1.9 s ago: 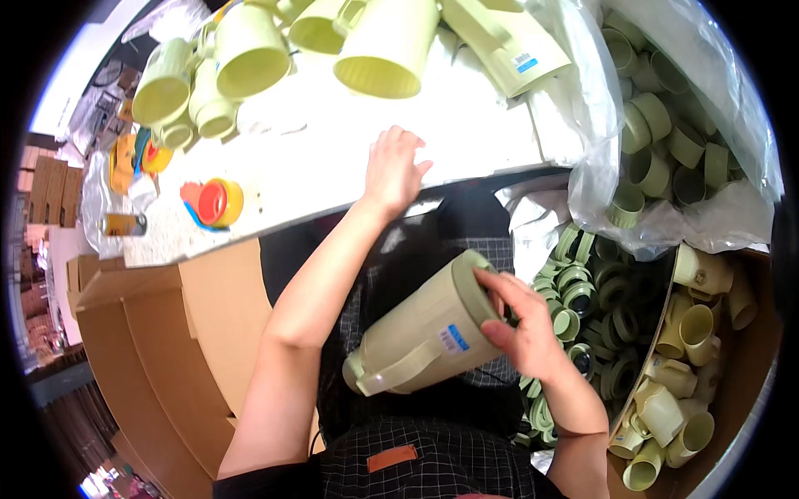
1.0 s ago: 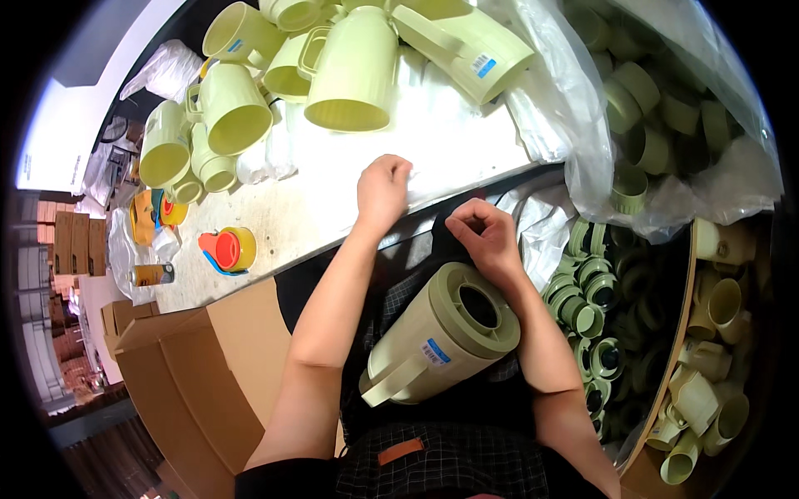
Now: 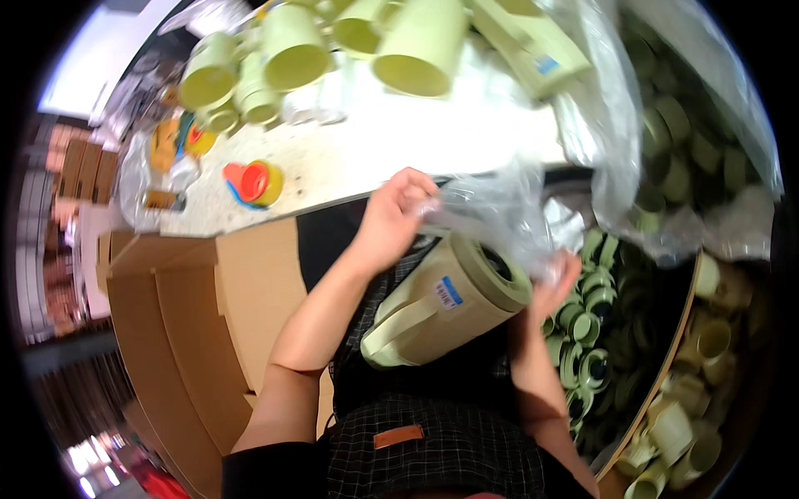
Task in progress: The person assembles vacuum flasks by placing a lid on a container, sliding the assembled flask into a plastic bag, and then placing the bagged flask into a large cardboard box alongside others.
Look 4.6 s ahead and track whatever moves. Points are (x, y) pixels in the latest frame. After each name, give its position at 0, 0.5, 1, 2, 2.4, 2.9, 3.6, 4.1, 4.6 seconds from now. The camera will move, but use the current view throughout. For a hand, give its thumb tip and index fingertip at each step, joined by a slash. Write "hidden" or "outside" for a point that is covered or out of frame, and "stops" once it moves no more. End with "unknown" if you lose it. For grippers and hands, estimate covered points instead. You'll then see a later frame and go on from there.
pale green flask body: (443, 306) (241, 326) (306, 470) hidden hidden hidden hidden hidden hidden
pale green flask body: (422, 44) (422, 44) (422, 44) (385, 277) (405, 244) (390, 255) (443, 282) (454, 313) (443, 329)
clear plastic bag: (493, 218) (220, 328) hidden hidden hidden hidden hidden hidden hidden
green cup-shaped cap: hidden hidden hidden (652, 209) (499, 255) (462, 337) (410, 350) (388, 360) hidden
round green base lid with black center: hidden hidden hidden hidden hidden hidden (564, 284) (547, 267) (504, 298)
left hand: (441, 210)/(433, 193) (223, 387)/(205, 371) (294, 427)/(300, 422) (322, 243)/(328, 242) (323, 237)/(338, 235) (280, 216)/(319, 233) (396, 308)/(384, 270) (401, 317)/(408, 286) (423, 340)/(418, 300)
right hand: (552, 262)/(551, 251) (343, 414)/(309, 384) (392, 201)/(391, 193) (638, 225)/(639, 218) (542, 252)/(514, 228) (476, 320)/(492, 292) (595, 291)/(600, 277) (551, 287)/(554, 258) (492, 344)/(500, 294)

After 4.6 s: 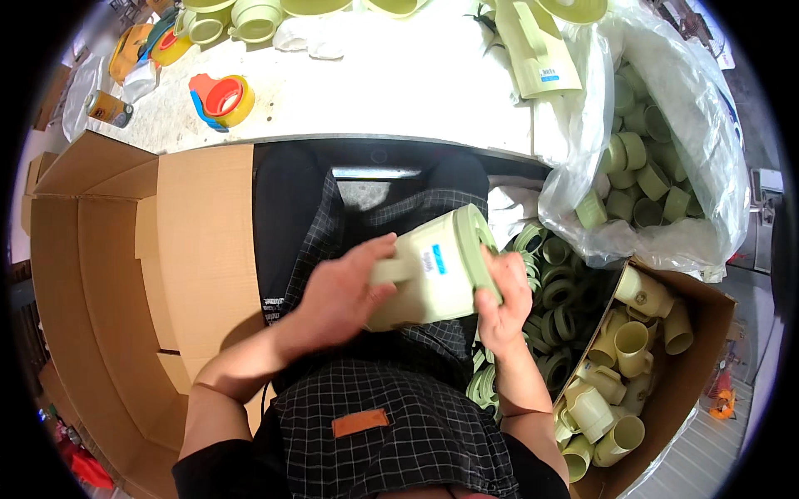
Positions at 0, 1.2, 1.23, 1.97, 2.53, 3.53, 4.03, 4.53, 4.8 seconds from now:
pale green flask body: (422, 274) (429, 249) (433, 245) (429, 245) (355, 228) (209, 411) hidden hidden hidden
pale green flask body: (537, 47) (537, 47) (537, 47) (537, 47) (537, 47) (537, 41) (436, 242) (388, 178) (401, 181)
clear plastic bag: hidden (451, 97) (453, 97) (470, 149) (388, 217) (213, 408) hidden hidden hidden
green cup-shaped cap: (591, 210) (591, 210) (591, 210) (591, 210) (591, 210) (591, 210) (591, 210) (585, 203) (510, 203)
round green base lid with black center: (478, 253) (465, 259) (467, 257) (447, 224) (386, 174) hidden hidden hidden hidden
left hand: (390, 288)/(389, 247) (421, 111)/(418, 106) (424, 111)/(420, 108) (435, 117)/(440, 135) (311, 278)/(296, 246) (202, 397)/(196, 377) (389, 210)/(408, 161) (304, 151)/(321, 149) (325, 159)/(342, 157)
right hand: (473, 291)/(481, 246) (461, 198)/(446, 192) (460, 199)/(447, 191) (484, 174)/(489, 169) (376, 311)/(374, 284) (518, 91)/(532, 98) (468, 170)/(469, 169) (588, 203)/(607, 201) (538, 190)/(559, 176)

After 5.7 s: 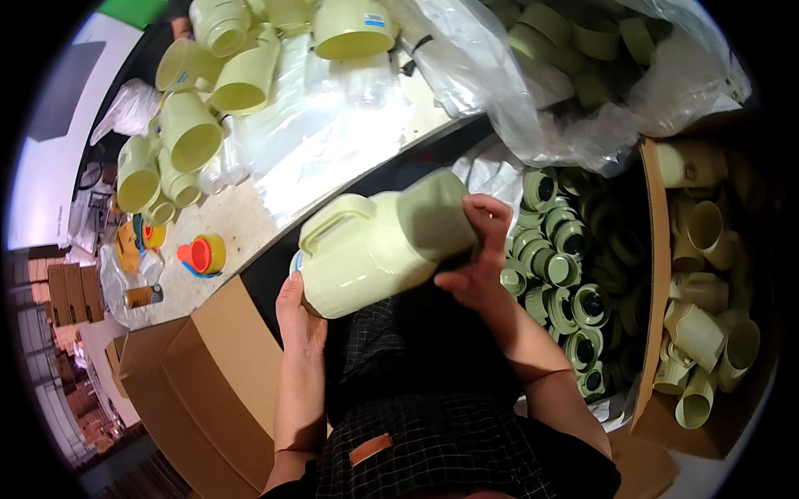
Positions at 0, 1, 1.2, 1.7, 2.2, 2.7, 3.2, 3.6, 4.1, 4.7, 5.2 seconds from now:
pale green flask body: (368, 253) (371, 293) (356, 290) (377, 299) (362, 322) (366, 309) (371, 306) (383, 287) (383, 287) (372, 295) (215, 409)
clear plastic bag: hidden hidden hidden hidden hidden hidden hidden (355, 142) (381, 171) (397, 251) (206, 400)
green cup-shaped cap: (437, 215) (338, 362) (337, 363) (338, 370) (328, 370) (319, 370) (313, 342) hidden hidden hidden (270, 455)
round green base lid with black center: hidden (537, 191) (517, 202) (457, 225) (366, 287) (375, 256) (399, 265) (403, 256) (403, 256) (377, 269) (172, 392)
left hand: (294, 273)/(312, 260) (344, 323)/(326, 267) (303, 306)/(308, 290) (322, 320)/(329, 302) (335, 334)/(334, 309) (378, 351)/(355, 313) (354, 202)/(348, 202) (341, 152)/(342, 157) (339, 174)/(353, 177) (344, 309)/(310, 269) (237, 446)/(214, 436)
right hand: (439, 247)/(479, 196) (520, 200)/(533, 190) (533, 202)/(539, 191) (456, 239)/(461, 212) (393, 328)/(373, 275) (372, 275)/(377, 240) (410, 310)/(394, 242) (420, 212)/(406, 200) (400, 170)/(399, 157) (450, 272)/(451, 252) (334, 424)/(295, 414)

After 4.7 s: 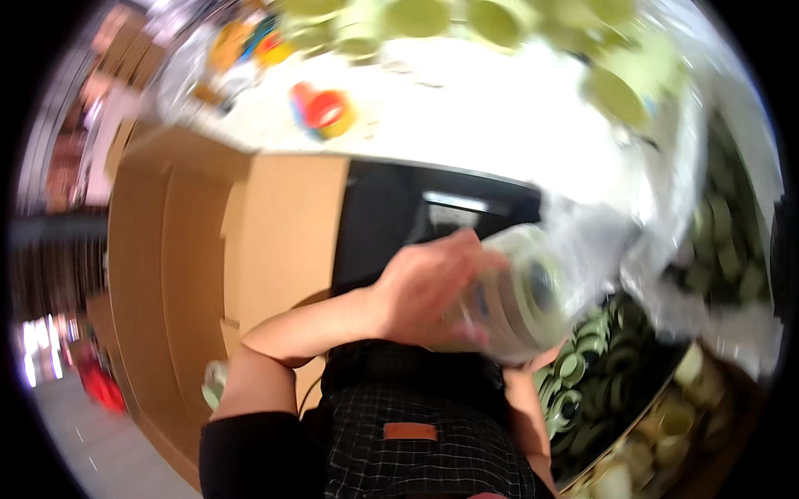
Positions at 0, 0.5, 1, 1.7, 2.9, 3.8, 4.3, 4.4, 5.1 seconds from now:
pale green flask body: (493, 299) (200, 282) (206, 348) hidden hidden hidden hidden hidden (204, 366)
pale green flask body: hidden hidden hidden (579, 35) (511, 235) (448, 265) (495, 314) (492, 318) (476, 314)
clear plastic bag: (537, 281) (173, 291) (208, 344) hidden hidden hidden hidden hidden (209, 359)
green cup-shaped cap: hidden (191, 377) (193, 356) hidden hidden hidden hidden hidden (194, 378)
green cup-shaped cap: hidden hidden hidden hidden (575, 286) (427, 342) (423, 346) (416, 348) (392, 327)
round green base lid with black center: (531, 289) (180, 229) hidden hidden hidden hidden hidden hidden hidden
round green base lid with black center: hidden hidden hidden hidden hidden (572, 332) (558, 325) (584, 319) (545, 300)
left hand: (477, 299)/(486, 244) (201, 324)/(184, 298) (231, 336)/(227, 330) (336, 228)/(349, 202) (399, 197)/(413, 181) (403, 281)/(399, 248) (444, 302)/(455, 277) (443, 309)/(458, 285) (453, 358)/(468, 320)
right hand: (541, 322)/(549, 305) (343, 378)/(310, 344) (424, 315)/(419, 297) (576, 42)/(573, 36) (588, 290)/(589, 259) (569, 330)/(575, 330) (537, 339)/(555, 319) (571, 334)/(581, 309) (536, 314)/(550, 281)

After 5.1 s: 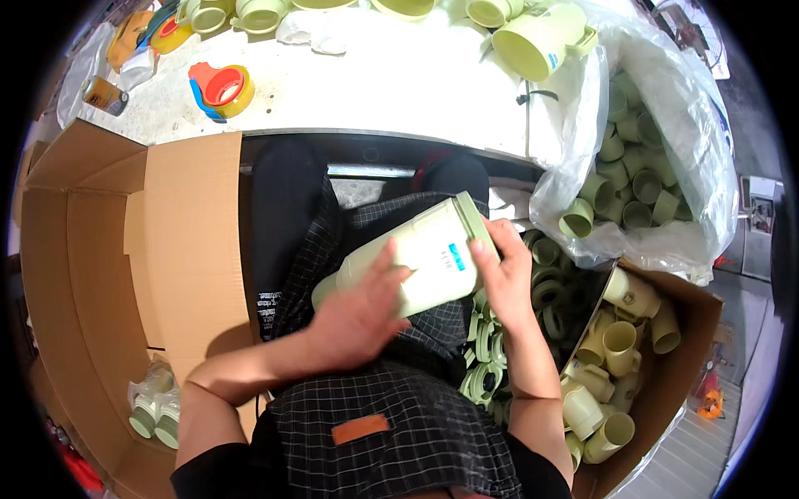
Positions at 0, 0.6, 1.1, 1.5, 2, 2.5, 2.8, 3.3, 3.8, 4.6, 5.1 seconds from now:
pale green flask body: (409, 262) (421, 260) (456, 250) (449, 236) (449, 236) (416, 233) (251, 216) (186, 375) (164, 376) stops
pale green flask body: (541, 42) (541, 42) (541, 42) (541, 42) (541, 42) (541, 42) (541, 42) (541, 42) (557, 43) (350, 88) (418, 184)
clear plastic bag: hidden hidden hidden (448, 108) (465, 162) (429, 220) (272, 184) (180, 370) (163, 365) stops
green cup-shaped cap: (327, 294) hidden hidden hidden hidden (356, 305) (303, 318) (197, 392) hidden hidden hidden
green cup-shaped cap: (576, 218) (576, 218) (576, 218) (576, 218) (576, 218) (576, 218) hidden hidden hidden (592, 179) (482, 215)
round green base lid with black center: (477, 233) (470, 234) (492, 235) (508, 214) (508, 214) (457, 218) (241, 120) hidden hidden hidden hidden
left hand: (396, 312)/(402, 269) (381, 285)/(376, 237) (442, 238)/(443, 222) (428, 95)/(424, 103) (463, 145)/(455, 161) (366, 265)/(373, 211) (232, 285)/(196, 257) (168, 373)/(165, 366) (132, 336)/(115, 325) (273, 113)/(281, 96) (286, 144)/(306, 131)
right hand: (469, 249)/(474, 218) (523, 228)/(502, 186) (487, 217)/(455, 186) (487, 187)/(467, 174) (473, 176)/(475, 166) (427, 281)/(433, 258) (338, 341)/(325, 282) (343, 325)/(326, 286) (552, 68)/(572, 53) (586, 179)/(608, 184) (516, 230)/(523, 186)

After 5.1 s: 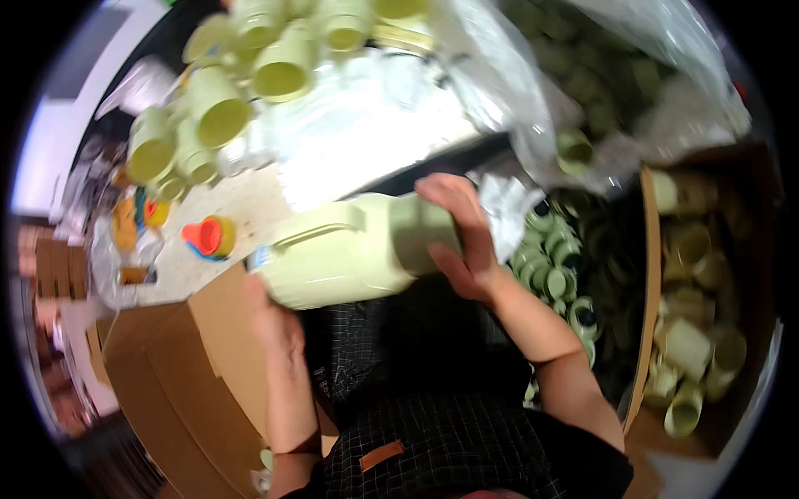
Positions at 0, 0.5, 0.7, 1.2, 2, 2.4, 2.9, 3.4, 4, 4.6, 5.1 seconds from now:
pale green flask body: (337, 253) (397, 283) (393, 273) (390, 282) (368, 312) (364, 314) (361, 293) (391, 270) (386, 281) (314, 290) (282, 426)
clear plastic bag: hidden hidden hidden hidden hidden hidden hidden (366, 150) (407, 195) (332, 260) (282, 415)
green cup-shaped cap: (424, 233) (388, 346) (393, 335) (369, 351) (346, 360) (331, 365) hidden hidden (339, 338) (318, 379) (278, 437)
round green base lid with black center: hidden (529, 261) (529, 261) (525, 260) (400, 259) (402, 256) (409, 268) (429, 246) (418, 246) (300, 229) hidden
left hand: (245, 278)/(259, 256) (360, 228)/(376, 219) (355, 323)/(329, 270) (339, 311)/(336, 290) (378, 341)/(353, 307) (395, 343)/(379, 311) (380, 338)/(369, 298) (343, 151)/(350, 156) (343, 203)/(348, 202) (319, 362)/(293, 345) (276, 430)/(269, 427)
right hand: (436, 239)/(423, 190) (527, 271)/(532, 262) (524, 267)/(525, 260) (526, 276)/(531, 258) (415, 282)/(407, 248) (411, 268)/(409, 233) (422, 257)/(401, 214) (423, 228)/(412, 202) (471, 171)/(475, 169) (385, 366)/(362, 329) (353, 363)/(319, 333)

